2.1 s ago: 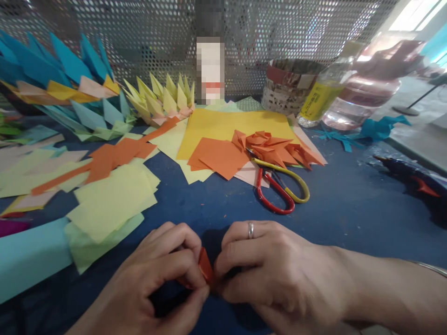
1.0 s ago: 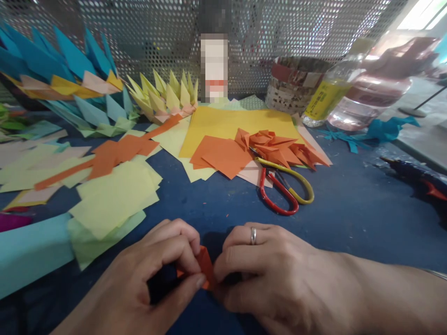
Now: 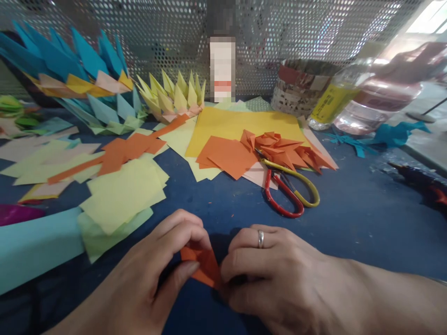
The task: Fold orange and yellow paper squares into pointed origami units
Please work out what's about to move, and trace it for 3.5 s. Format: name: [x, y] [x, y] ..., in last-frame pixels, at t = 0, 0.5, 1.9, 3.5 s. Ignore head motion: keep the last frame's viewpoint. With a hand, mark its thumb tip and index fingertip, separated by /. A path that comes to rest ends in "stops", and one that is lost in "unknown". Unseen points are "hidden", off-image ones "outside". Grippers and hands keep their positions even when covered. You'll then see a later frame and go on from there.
small folded orange origami unit: [203, 265] [196, 271] [187, 221] [199, 187]
left hand: [191, 251]/[206, 250] [187, 237]/[205, 227] [216, 214]/[185, 224] [186, 172]/[193, 171]
right hand: [231, 314]/[230, 314] [250, 292]/[225, 318] [210, 219]/[223, 231] [221, 193]/[228, 200]

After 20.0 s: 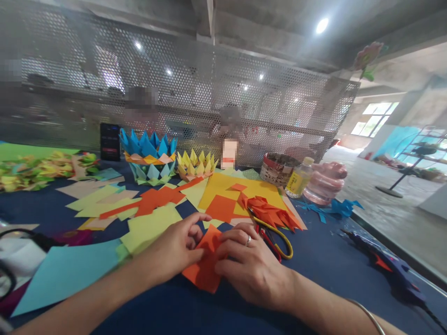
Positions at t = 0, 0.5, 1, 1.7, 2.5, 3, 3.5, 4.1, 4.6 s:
orange paper square: [207, 261] [216, 252] [212, 250] [213, 248] [213, 260] [211, 265] [209, 262] stops
left hand: [204, 250]/[211, 222] [196, 271]/[215, 277] [201, 273]/[213, 278] [190, 264]/[210, 267] [199, 266]/[202, 285] [210, 284]/[205, 284] [195, 275]/[206, 287] [189, 299]/[209, 292] [198, 293]/[209, 295]
right hand: [221, 259]/[214, 273] [228, 262]/[224, 267] [219, 264]/[223, 274] [222, 262]/[228, 266] [218, 267]/[229, 271] [214, 275]/[225, 278] [214, 274]/[225, 279] [214, 274]/[224, 277] [211, 280]/[224, 277]

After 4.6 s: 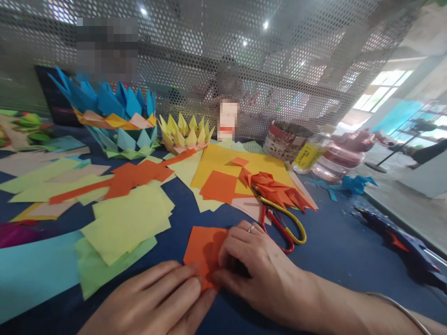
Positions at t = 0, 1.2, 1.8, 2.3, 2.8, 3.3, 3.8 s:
orange paper square: [206, 254] [208, 260] [211, 260] [202, 256] [202, 265] [212, 257] [207, 264]
left hand: [196, 304]/[211, 293] [177, 305]/[205, 294] [196, 316]/[200, 288] [177, 292]/[197, 276] [164, 272]/[188, 275] [180, 261]/[201, 258] [175, 262]/[190, 281]
right hand: [213, 274]/[229, 273] [227, 268]/[227, 256] [229, 240]/[222, 223] [234, 247]/[216, 251] [231, 259]/[210, 242] [236, 251]/[227, 265] [240, 273]/[219, 286]

